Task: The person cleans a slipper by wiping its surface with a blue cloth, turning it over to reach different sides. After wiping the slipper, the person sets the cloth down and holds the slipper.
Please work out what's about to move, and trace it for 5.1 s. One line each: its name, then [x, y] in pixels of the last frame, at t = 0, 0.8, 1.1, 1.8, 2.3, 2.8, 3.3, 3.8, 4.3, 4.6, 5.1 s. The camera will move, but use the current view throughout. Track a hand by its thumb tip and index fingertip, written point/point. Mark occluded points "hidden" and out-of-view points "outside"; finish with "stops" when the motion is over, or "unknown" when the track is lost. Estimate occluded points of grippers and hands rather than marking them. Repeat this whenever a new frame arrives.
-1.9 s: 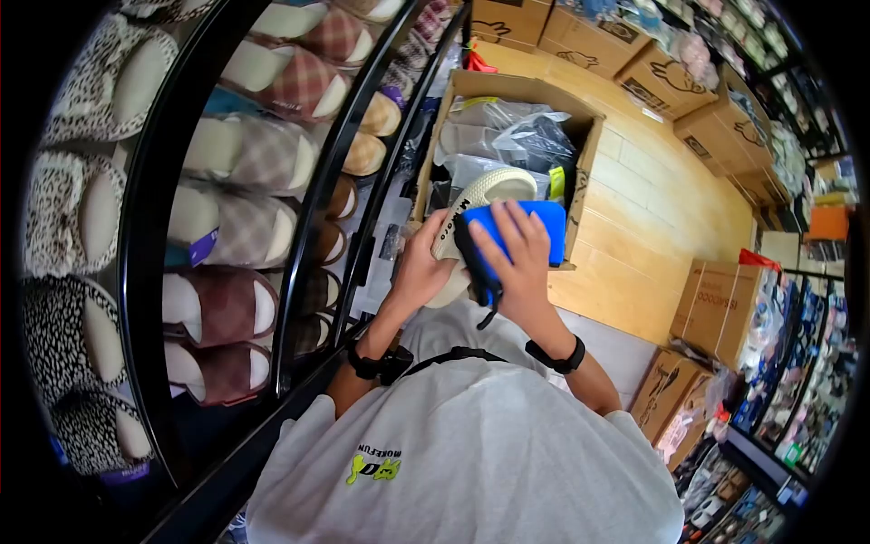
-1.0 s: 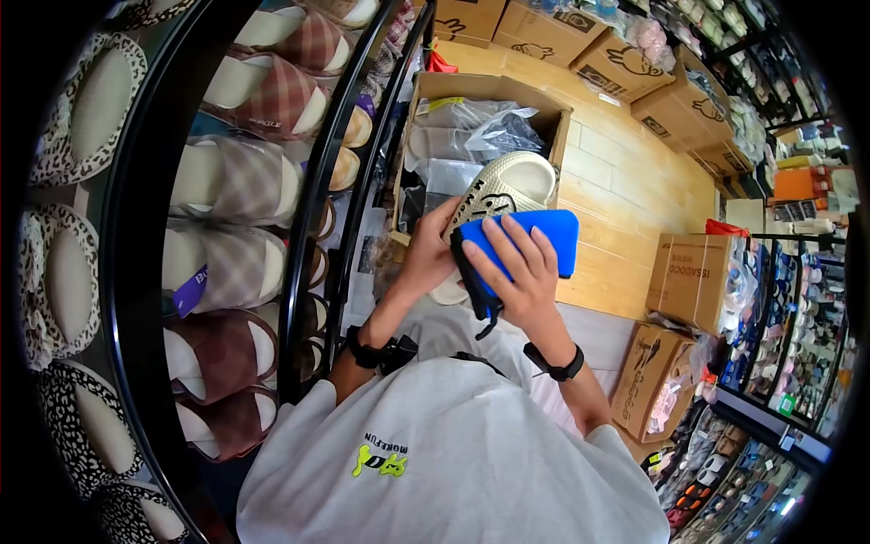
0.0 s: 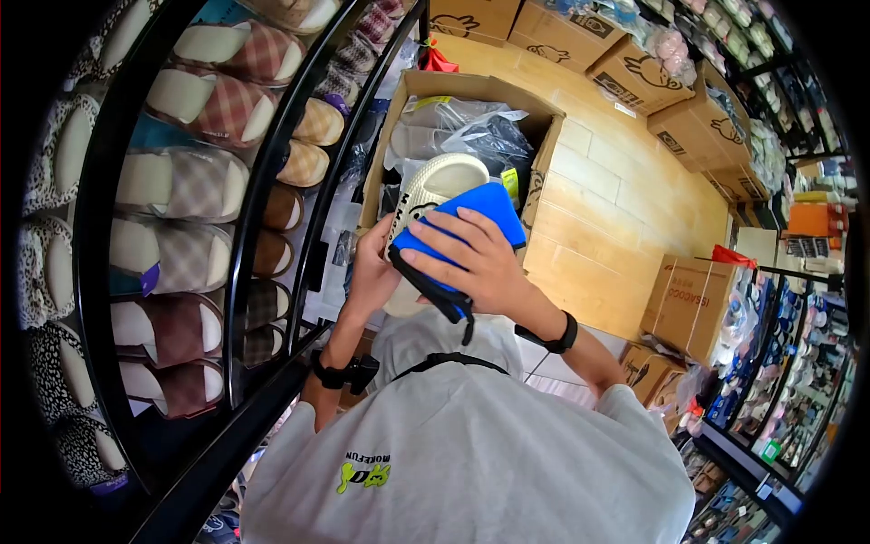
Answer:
cream slipper with rabbit print: [415, 211] [394, 212] [377, 236] [346, 245] [352, 240] [343, 229] [347, 239] [354, 239] [356, 257] [370, 260] [366, 263]
blue cloth with black trim: [457, 239] [428, 251] [417, 246] [372, 245] [379, 258] [372, 259] [381, 260] [389, 267] [394, 258] [405, 249] [399, 257]
left hand: [415, 248]/[420, 212] [388, 246]/[394, 201] [372, 255]/[379, 211] [353, 252]/[351, 208] [356, 253]/[355, 211] [351, 258]/[351, 215] [350, 257]/[344, 216] [359, 267]/[360, 226] [354, 264]/[359, 227] [352, 268]/[357, 231] [351, 269]/[354, 237]
right hand: [427, 281]/[406, 247] [381, 290]/[374, 244] [376, 266]/[375, 218] [356, 268]/[324, 230] [353, 276]/[333, 240] [346, 285]/[322, 253] [355, 276]/[340, 242] [373, 288]/[342, 260] [368, 271]/[350, 234] [379, 254]/[372, 210] [377, 265]/[360, 226]

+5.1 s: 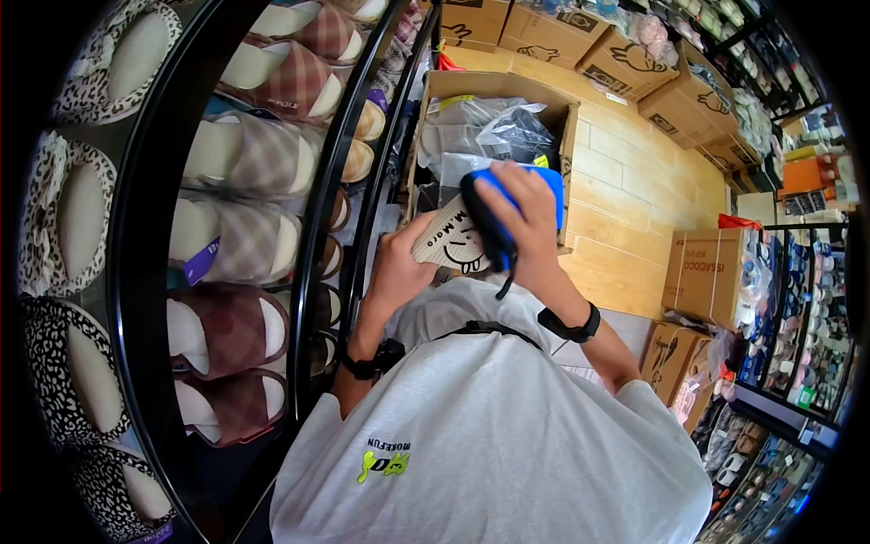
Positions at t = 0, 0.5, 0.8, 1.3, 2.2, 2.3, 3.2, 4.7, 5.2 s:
cream slipper with rabbit print: [455, 234] [432, 225] [452, 231] [447, 235] [444, 211] [447, 208] [462, 220] [450, 232] [459, 237]
blue cloth with black trim: [513, 209] [489, 226] [505, 192] [501, 191] [501, 202] [497, 219] [523, 177] [503, 197] [507, 202]
left hand: [439, 242]/[442, 208] [436, 244]/[436, 206] [428, 243]/[429, 207] [420, 246]/[417, 214] [416, 231]/[412, 197] [417, 229]/[414, 195] [436, 234]/[436, 201] [433, 244]/[427, 209] [431, 250]/[432, 217]
right hand: [482, 226]/[477, 179] [472, 256]/[435, 238] [476, 204]/[477, 153] [478, 193]/[486, 152] [511, 160]/[501, 166] [500, 171]/[490, 180] [493, 181]/[506, 134] [473, 219]/[463, 178] [479, 210]/[483, 165]

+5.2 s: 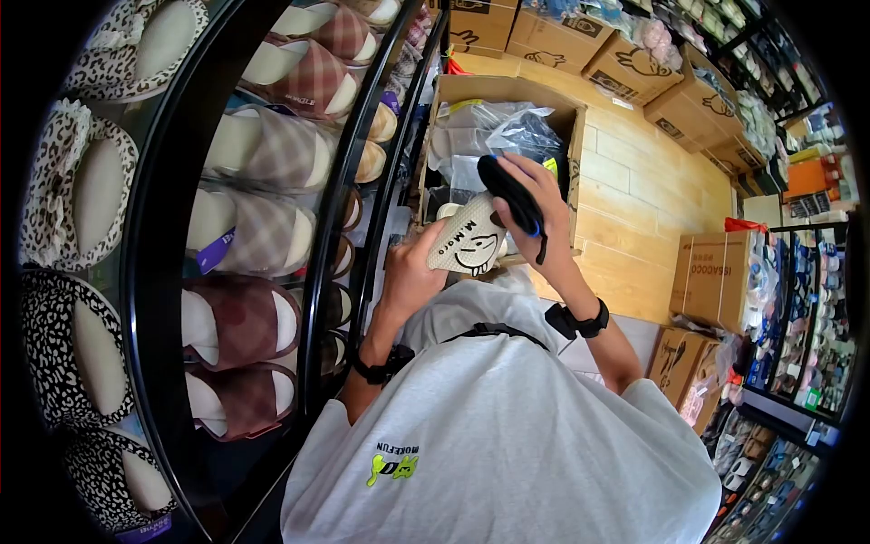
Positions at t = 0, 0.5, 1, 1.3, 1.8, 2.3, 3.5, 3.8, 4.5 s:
cream slipper with rabbit print: [472, 234] [472, 233] [473, 232] [454, 249] [471, 223] [451, 243] [467, 238] [451, 247] [473, 231]
right hand: [492, 206]/[497, 161] [504, 195]/[510, 157] [504, 192]/[511, 152] [480, 239]/[459, 202] [531, 159]/[522, 171] [473, 224]/[459, 184] [485, 213]/[481, 172] [481, 232]/[463, 196] [488, 210]/[492, 164]

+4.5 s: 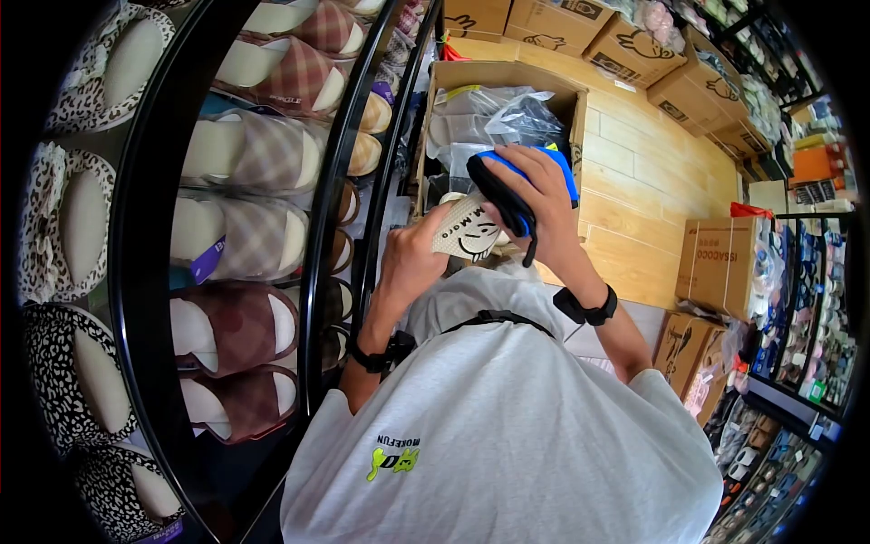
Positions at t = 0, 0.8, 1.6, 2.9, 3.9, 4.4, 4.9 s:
cream slipper with rabbit print: [470, 224] [466, 223] [470, 226] [465, 240] [445, 243] [474, 209] [471, 205]
blue cloth with black trim: [521, 188] [515, 187] [517, 192] [517, 213] [511, 208] [529, 183] [523, 195]
right hand: [483, 204]/[486, 157] [479, 202]/[479, 157] [488, 196]/[493, 156] [481, 234]/[477, 195] [487, 235]/[460, 212] [529, 164]/[523, 158] [534, 171]/[522, 184]

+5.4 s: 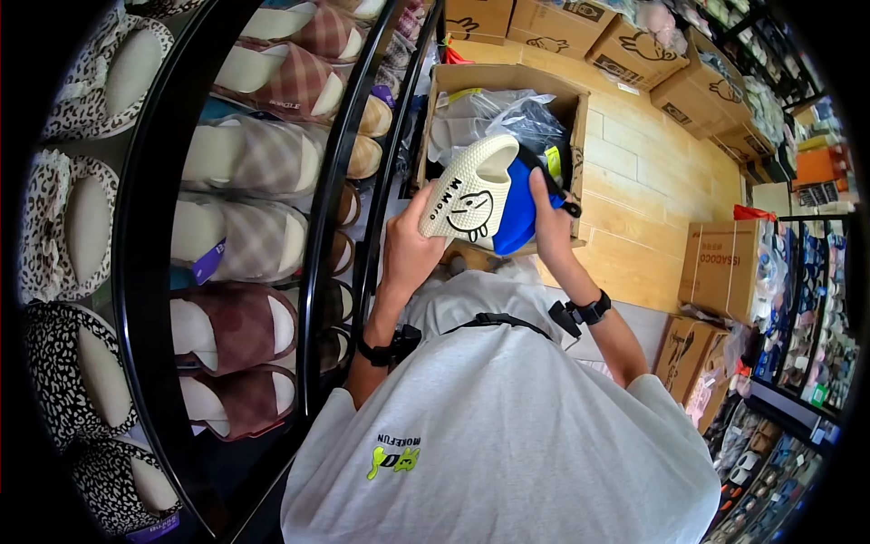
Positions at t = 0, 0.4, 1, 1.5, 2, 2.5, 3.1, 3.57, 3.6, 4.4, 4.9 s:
cream slipper with rabbit print: [469, 192] [477, 195] [482, 205] [473, 220] [456, 205] [445, 219] [468, 219] [456, 218] [454, 218] [452, 223] [441, 200]
blue cloth with black trim: [518, 205] [516, 227] [526, 231] [534, 187] [497, 223] [512, 202] [522, 199] [514, 201] [512, 201] [511, 201] [493, 218]
left hand: [447, 213]/[439, 175] [446, 215]/[443, 179] [454, 223]/[454, 185] [454, 227]/[457, 195] [446, 232]/[448, 193] [445, 227]/[447, 190] [442, 226]/[452, 194] [433, 224]/[440, 197] [433, 224]/[440, 196] [439, 225]/[441, 200] [418, 221]/[414, 195]
right hand: [533, 168]/[523, 180] [521, 177]/[514, 179] [532, 180]/[526, 179] [508, 198]/[519, 156] [484, 257]/[455, 243] [498, 227]/[475, 193] [505, 215]/[495, 171] [497, 224]/[480, 182] [497, 223]/[482, 178] [497, 224]/[475, 184] [491, 250]/[456, 228]

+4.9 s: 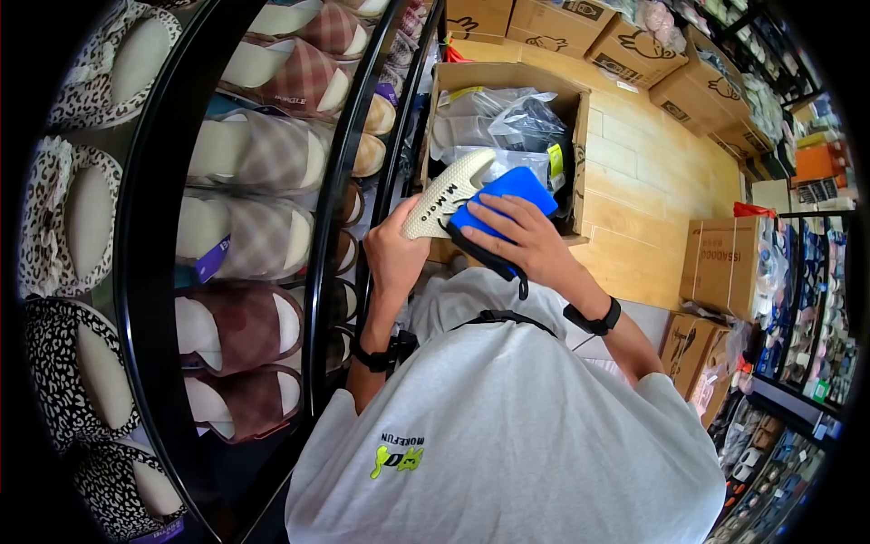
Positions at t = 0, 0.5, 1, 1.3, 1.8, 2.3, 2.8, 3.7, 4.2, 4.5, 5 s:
cream slipper with rabbit print: [447, 196] [454, 198] [472, 208] [476, 211] [474, 207] [457, 218] [455, 220] [483, 181] [488, 169] [505, 176] [502, 192]
blue cloth with black trim: [500, 214] [505, 249] [507, 249] [523, 242] [535, 222] [520, 187] [510, 207] [511, 197] [559, 183] [566, 193] [564, 202]
left hand: [424, 217]/[420, 192] [423, 216]/[430, 186] [445, 225]/[450, 193] [452, 240]/[445, 204] [446, 249]/[453, 213] [456, 236]/[461, 188] [459, 236]/[466, 189] [471, 232]/[473, 192] [472, 222]/[470, 203] [496, 223]/[492, 199] [488, 167]/[511, 184]
right hand: [498, 246]/[463, 224] [501, 234]/[489, 213] [493, 233]/[486, 215] [510, 224]/[504, 210] [530, 201]/[522, 187] [502, 215]/[478, 183] [495, 231]/[464, 205] [503, 226]/[472, 209] [571, 155]/[554, 152] [579, 151]/[541, 154] [560, 160]/[536, 172]

